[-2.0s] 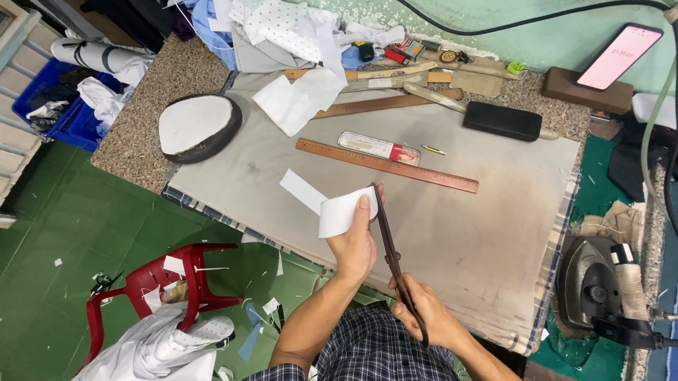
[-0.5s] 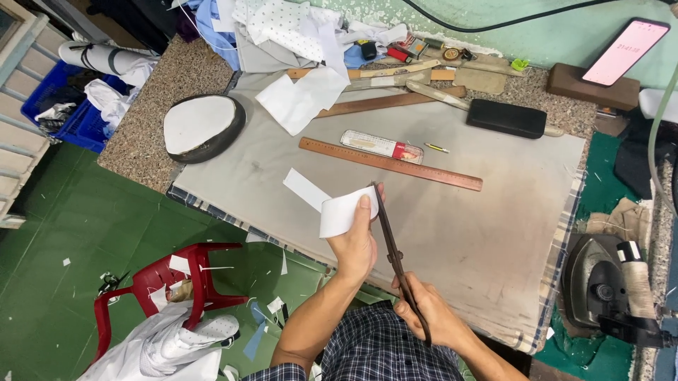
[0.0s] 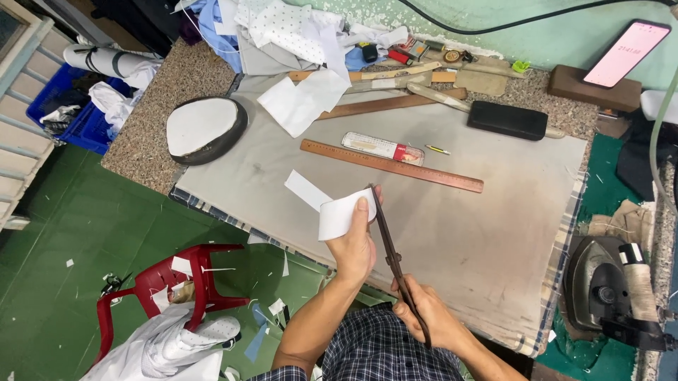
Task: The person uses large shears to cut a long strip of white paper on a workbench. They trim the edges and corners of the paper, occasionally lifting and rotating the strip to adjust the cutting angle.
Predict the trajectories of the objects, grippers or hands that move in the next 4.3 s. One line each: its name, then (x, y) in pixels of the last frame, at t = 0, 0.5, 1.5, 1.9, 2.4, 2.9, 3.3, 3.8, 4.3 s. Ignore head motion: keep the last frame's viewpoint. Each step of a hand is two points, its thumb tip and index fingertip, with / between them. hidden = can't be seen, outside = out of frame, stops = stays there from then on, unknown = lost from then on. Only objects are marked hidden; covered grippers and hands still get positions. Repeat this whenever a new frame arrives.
large dark tailor's shears: (395, 265) (458, 222) (506, 204) (465, 201) (457, 199) (424, 229) (392, 264) stops
white paper strip with rounded corners: (342, 215) (346, 229) (372, 228) (399, 231) (346, 244) (335, 214) (327, 207) stops
left hand: (362, 201)/(365, 192) (395, 232)/(397, 225) (263, 216)/(270, 211) (381, 291)/(415, 275) (391, 237)/(390, 246) (358, 207)/(351, 196) (356, 197)/(353, 183) stops
right hand: (390, 303)/(391, 298) (430, 274)/(429, 252) (441, 240)/(462, 225) (410, 243)/(431, 226) (406, 254)/(422, 234) (408, 276)/(407, 253) (395, 310)/(383, 287) (390, 302)/(384, 292) (384, 309)/(381, 289)

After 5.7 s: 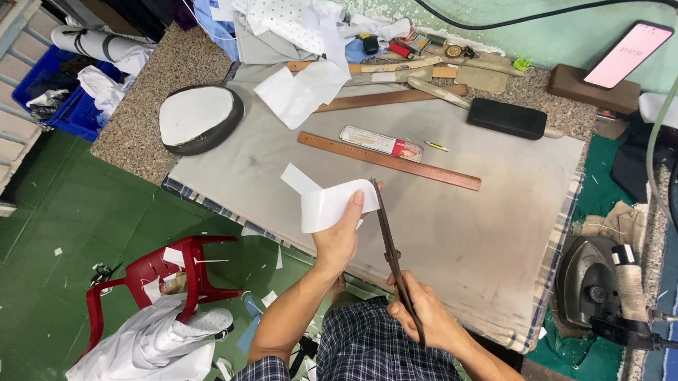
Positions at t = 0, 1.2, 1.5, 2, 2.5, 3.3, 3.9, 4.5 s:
white paper strip with rounded corners: (334, 205) (335, 205) (335, 206) (336, 206) (335, 208) (334, 210) (334, 210) (352, 223)
left hand: (359, 194)/(359, 185) (360, 196)/(357, 184) (361, 196)/(358, 183) (362, 196)/(359, 185) (360, 199)/(358, 186) (360, 201)/(357, 188) (361, 200)/(358, 188) (378, 218)/(373, 202)

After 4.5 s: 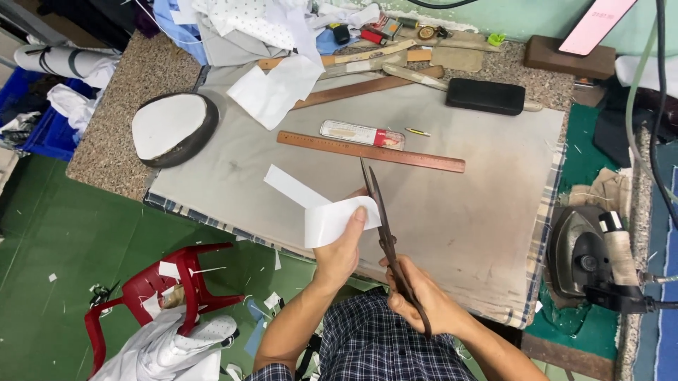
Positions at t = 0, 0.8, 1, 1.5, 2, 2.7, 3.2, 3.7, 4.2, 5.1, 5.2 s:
left hand: (361, 212)/(356, 196) (363, 214)/(359, 206) stops

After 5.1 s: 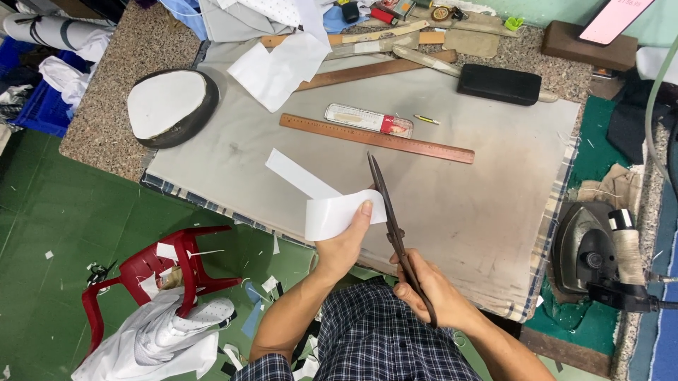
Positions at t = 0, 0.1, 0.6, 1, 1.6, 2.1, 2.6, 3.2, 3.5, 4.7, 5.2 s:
large dark tailor's shears: (396, 238) (396, 239) (397, 238) (397, 238) (396, 238) (397, 240) (397, 240) (396, 239) (396, 239) (403, 246) (479, 242)
white paper strip with rounded corners: (339, 214) (339, 213) (339, 214) (339, 214) (337, 214) (337, 216) (338, 216) (339, 217) (339, 218) (311, 197) (391, 217)
left hand: (368, 206)/(362, 198) (367, 206)/(364, 197) (369, 207)/(367, 201) (369, 207)/(367, 204) (367, 207)/(364, 200) (368, 209)/(365, 204) (368, 209)/(366, 207) (368, 209)/(365, 202) (369, 209)/(367, 205) (331, 188)/(327, 176) (355, 203)/(360, 186)
right hand: (390, 284)/(389, 271) (392, 288)/(388, 271) (392, 287)/(390, 269) (393, 289)/(391, 272) (393, 288)/(389, 270) (393, 290)/(390, 272) (394, 290)/(391, 273) (390, 287)/(390, 273) (391, 289)/(391, 273) (399, 292)/(392, 277) (458, 279)/(463, 270)

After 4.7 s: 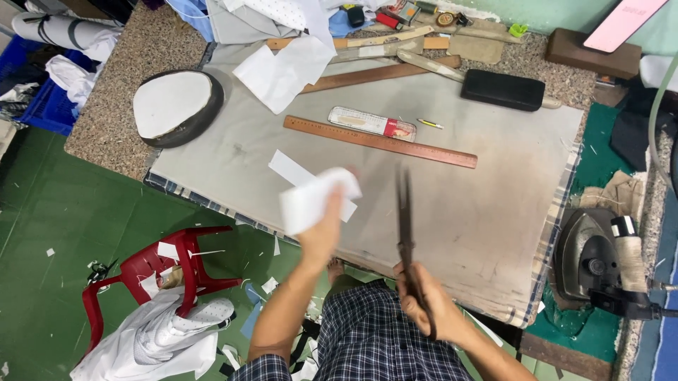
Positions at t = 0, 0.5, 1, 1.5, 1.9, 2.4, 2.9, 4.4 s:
large dark tailor's shears: (406, 250) (482, 247) (481, 275) (476, 295) (443, 332) (438, 316) stops
white paper strip with rounded corners: (316, 199) (404, 214) (413, 199) (416, 192) (416, 187) (407, 188) stops
left hand: (335, 190)/(332, 179) (358, 206)/(363, 189) (425, 252)/(419, 222) (437, 253)/(435, 226) (433, 247)/(437, 221) stops
right hand: (401, 296)/(395, 280) (460, 284)/(465, 274) (468, 305)/(473, 302) (470, 329)/(473, 322) (446, 351)/(434, 370) (426, 335)/(421, 339) (426, 329)/(423, 332) (426, 327)/(424, 334)

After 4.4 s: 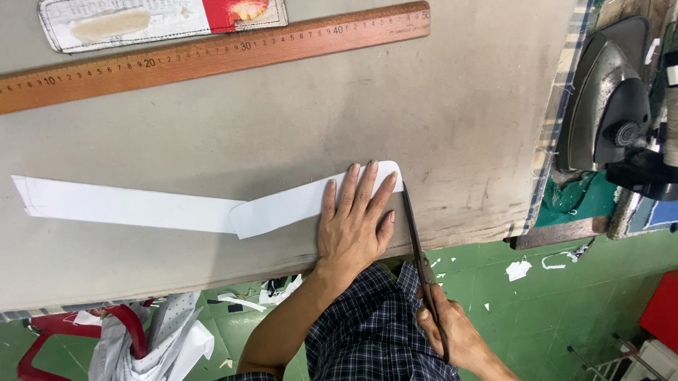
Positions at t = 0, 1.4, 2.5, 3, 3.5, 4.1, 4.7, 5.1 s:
large dark tailor's shears: (423, 269) (447, 257) (398, 189) (566, 323) hidden (325, 236) outside (219, 374)
white paper strip with rounded corners: (316, 198) (305, 202) (344, 204) stops
white paper strip with square ends: (129, 206) (129, 206) (154, 219) outside hidden hidden hidden hidden
left hand: (394, 212)/(394, 174) (396, 210)/(394, 171) (228, 203)/(206, 176) (319, 366)/(305, 354) unknown
right hand: (418, 309)/(414, 302) (444, 294)/(433, 288) (376, 244)/(391, 214) (370, 361)/(448, 337) outside (293, 346)/(282, 283) outside outside/(224, 378)

